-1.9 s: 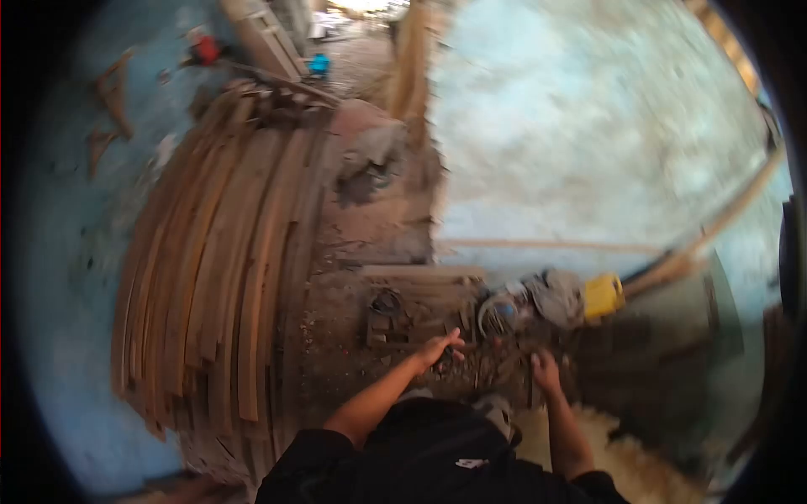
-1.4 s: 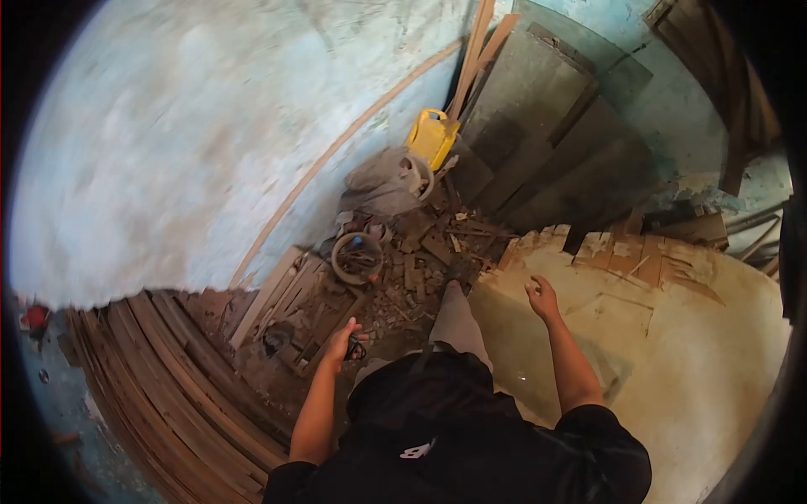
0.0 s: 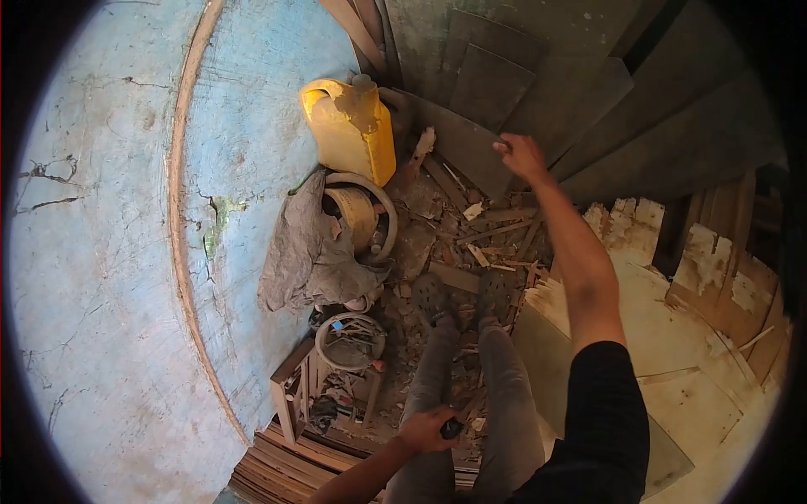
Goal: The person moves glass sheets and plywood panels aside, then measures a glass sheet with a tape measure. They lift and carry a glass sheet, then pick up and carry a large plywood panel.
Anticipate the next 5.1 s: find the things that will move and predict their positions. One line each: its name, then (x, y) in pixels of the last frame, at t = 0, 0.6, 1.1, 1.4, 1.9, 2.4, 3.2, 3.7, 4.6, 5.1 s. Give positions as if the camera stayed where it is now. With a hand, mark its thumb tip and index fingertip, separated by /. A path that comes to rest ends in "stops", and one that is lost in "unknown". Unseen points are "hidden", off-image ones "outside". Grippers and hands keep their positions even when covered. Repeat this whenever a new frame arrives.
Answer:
black tape measure: (450, 428) (434, 428) (427, 438) (428, 445) (433, 452) (448, 454) (438, 429) (441, 429) (444, 439) (444, 445)
narrow dusty glass offcut: (456, 141) (565, 308) (538, 376) (528, 370) (525, 366) (520, 353) stops
small dark rectangular glass pieces: (489, 91) (489, 91) (489, 91) (489, 91) (489, 91) (489, 91) (489, 91) (460, 104) (514, 319) (519, 416)
left hand: (456, 436)/(459, 418) (437, 438)/(445, 420) (428, 447)/(435, 433) (428, 451)/(436, 439) (432, 459)/(439, 446) (446, 463)/(456, 448) (442, 441)/(445, 421) (444, 442)/(449, 421) (446, 451)/(451, 433) (443, 454)/(450, 438)
right hand: (499, 142)/(503, 141) (570, 367)/(571, 371) (531, 419)/(531, 421) (529, 410)/(531, 407) (539, 395)/(542, 395) (539, 436)/(548, 434) (490, 61)/(502, 17) (479, 103)/(486, 65) (560, 424)/(568, 414) (538, 471)/(546, 469)

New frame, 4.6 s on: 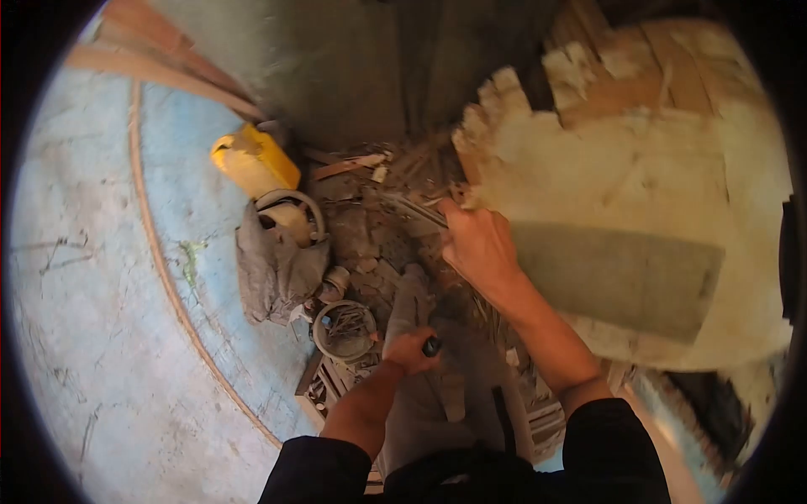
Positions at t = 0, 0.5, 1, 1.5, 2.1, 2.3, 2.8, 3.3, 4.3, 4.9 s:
black tape measure: (431, 346) (442, 358) (451, 363) (453, 361) (448, 355) (439, 348) (425, 340) (420, 335) (437, 342) (449, 352)
small dark rectangular glass pieces: (419, 210) (510, 308) (511, 297) (530, 282) (540, 294) stops
medium glass pane with an angled corner: (351, 78) (351, 78) (351, 78) (351, 78) (351, 78) (351, 78) (351, 78) (359, 88) (464, 206) (510, 313)
left hand: (439, 357)/(435, 338) (447, 368)/(444, 349) (455, 374)/(455, 356) (456, 373)/(454, 353) (452, 365)/(451, 347) (444, 358)/(441, 339) (431, 349)/(428, 330) (425, 345)/(421, 325) (441, 353)/(438, 333) (453, 362)/(452, 344)
right hand: (455, 231)/(452, 217) (552, 340)/(558, 333) (566, 332)/(572, 321) (593, 312)/(605, 304) (557, 289)/(574, 274) (512, 241)/(524, 221) (353, 39)/(355, 10) (355, 30)/(354, 3) (531, 230)/(532, 222) (566, 375)/(568, 365)

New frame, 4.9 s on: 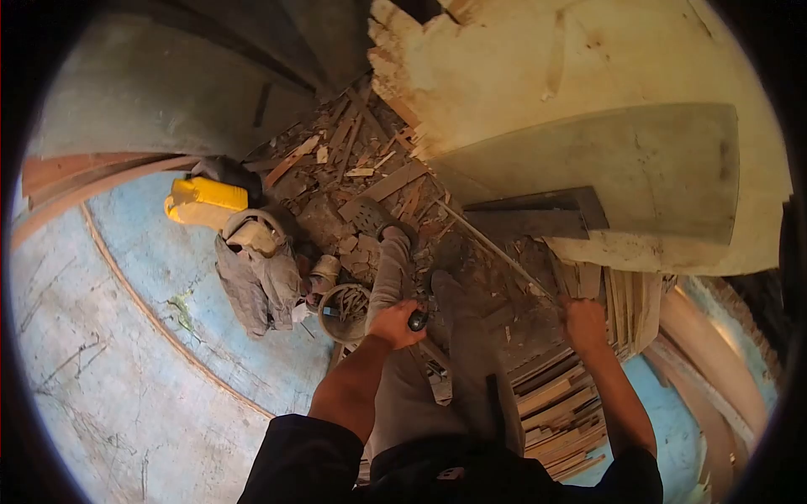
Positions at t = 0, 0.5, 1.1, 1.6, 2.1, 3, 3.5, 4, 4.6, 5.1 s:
black tape measure: (417, 320) (424, 320) (428, 318) (414, 314) (386, 308) (375, 304) (377, 305) (382, 306) (397, 313) (409, 317)
medium glass pane with an angled corner: (498, 249) (504, 235) (518, 209) (520, 201) stops
slim glass strips: (265, 111) (265, 111) (265, 111) (265, 111) (265, 111) (265, 111) (257, 132) (262, 145) (339, 160) (446, 211)
left hand: (424, 330)/(419, 310) (431, 331)/(426, 309) (433, 329)/(427, 310) (420, 326)/(416, 304) (391, 318)/(385, 299) (379, 313)/(375, 292) (382, 315)/(378, 294) (389, 317)/(382, 295) (403, 322)/(398, 303) (416, 327)/(411, 307)
right hand: (564, 318)/(565, 305) (574, 284)/(572, 274) (598, 225)/(611, 212) (551, 214)/(561, 194) (239, 110)/(225, 98) (234, 89)/(227, 89) (246, 107)/(249, 106) (256, 132)/(262, 131) (382, 188)/(387, 188) (490, 258)/(492, 252)

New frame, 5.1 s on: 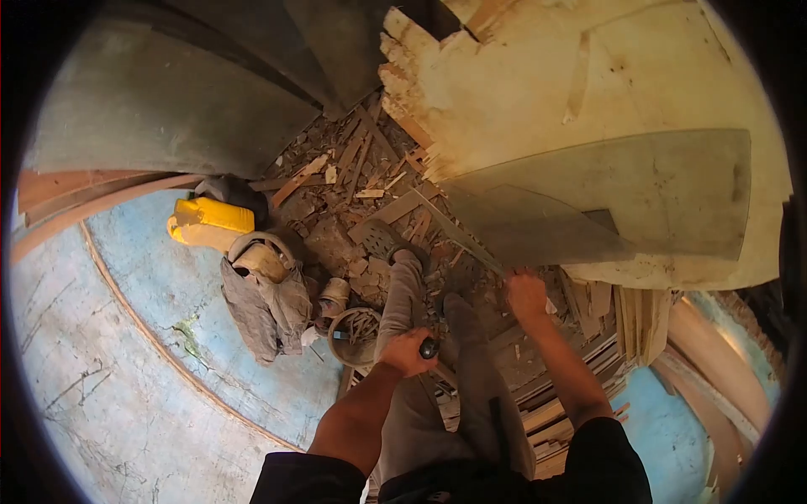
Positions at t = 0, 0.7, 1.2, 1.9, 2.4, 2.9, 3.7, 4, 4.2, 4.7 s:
black tape measure: (429, 348) (438, 356) (443, 356) (259, 393) (225, 331) (193, 316) (154, 274) (73, 231) (77, 234) (85, 264)
slim glass strips: (463, 237) (503, 250) (519, 249) (544, 334) hidden hidden hidden hidden hidden hidden
large dusty glass sheets with a red sticker: (158, 107) (158, 107) (158, 107) (158, 107) (158, 107) (158, 107) (158, 107) (156, 92) (153, 96) (154, 129)
left hand: (436, 358)/(430, 337) (446, 367)/(440, 347) (451, 368)/(445, 347) (267, 385)/(262, 376) (228, 324)/(237, 324) (196, 312)/(201, 308) (155, 273)/(158, 262) (74, 229)/(73, 216) (77, 229)/(76, 217) (79, 249)/(85, 249)
right hand: (510, 286)/(511, 280) (542, 267)/(543, 270) (561, 258)/(561, 256) (599, 293)/(617, 262) unknown

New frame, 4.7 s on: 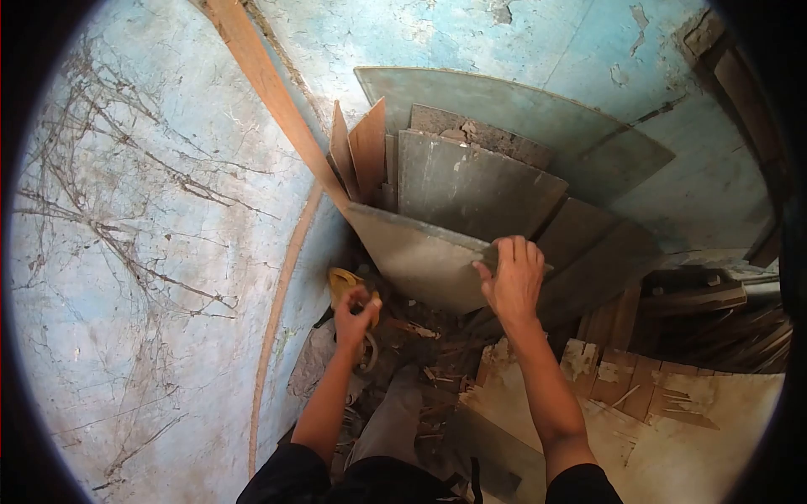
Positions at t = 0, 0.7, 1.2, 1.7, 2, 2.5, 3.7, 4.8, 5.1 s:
black tape measure: (359, 304) (333, 265) (341, 263) (360, 273) (351, 288) hidden outside (560, 499) (562, 495)
large dusty glass sheets with a red sticker: (435, 261) (418, 300) (418, 295) (409, 289) (399, 314) (414, 344) (466, 499) (522, 475) (524, 473)
left hand: (377, 304)/(364, 290) (351, 263)/(349, 258) (354, 257)/(353, 252) (354, 252)/(354, 250) (352, 252)/(349, 241) (400, 282)/(408, 247) outside outside/(565, 495) outside/(571, 488)
right hand: (483, 266)/(498, 246) (489, 331)/(535, 299) (491, 316)/(520, 306) (503, 309)/(529, 310) (516, 356)/(536, 356) (538, 469)/(554, 471) outside outside outside

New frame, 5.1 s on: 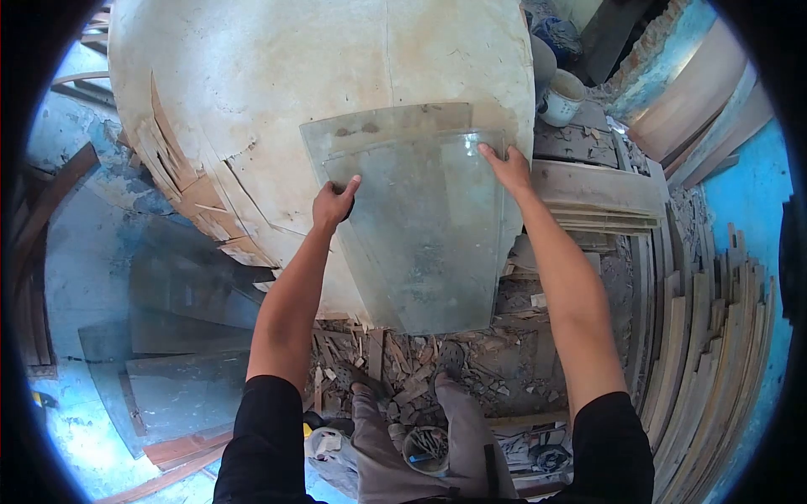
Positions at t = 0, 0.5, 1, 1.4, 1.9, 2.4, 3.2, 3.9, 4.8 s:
black tape measure: (345, 205) (341, 203) (351, 214) (354, 220) (337, 232) (347, 328) (449, 359) outside (267, 498)
left hand: (359, 178)/(340, 192) (359, 191)/(336, 195) (373, 190)/(359, 196) (365, 196)/(342, 192) (347, 209)/(347, 202) (370, 304)/(364, 316) (477, 343)/(467, 352) outside (331, 497)/(344, 495)
right hand: (479, 148)/(501, 154) (476, 142)/(497, 147) (469, 143)/(494, 146) (480, 155)/(505, 152) (514, 428)/(531, 424) (485, 503)/outside outside (551, 391)/(559, 384) (305, 340)/(315, 330)

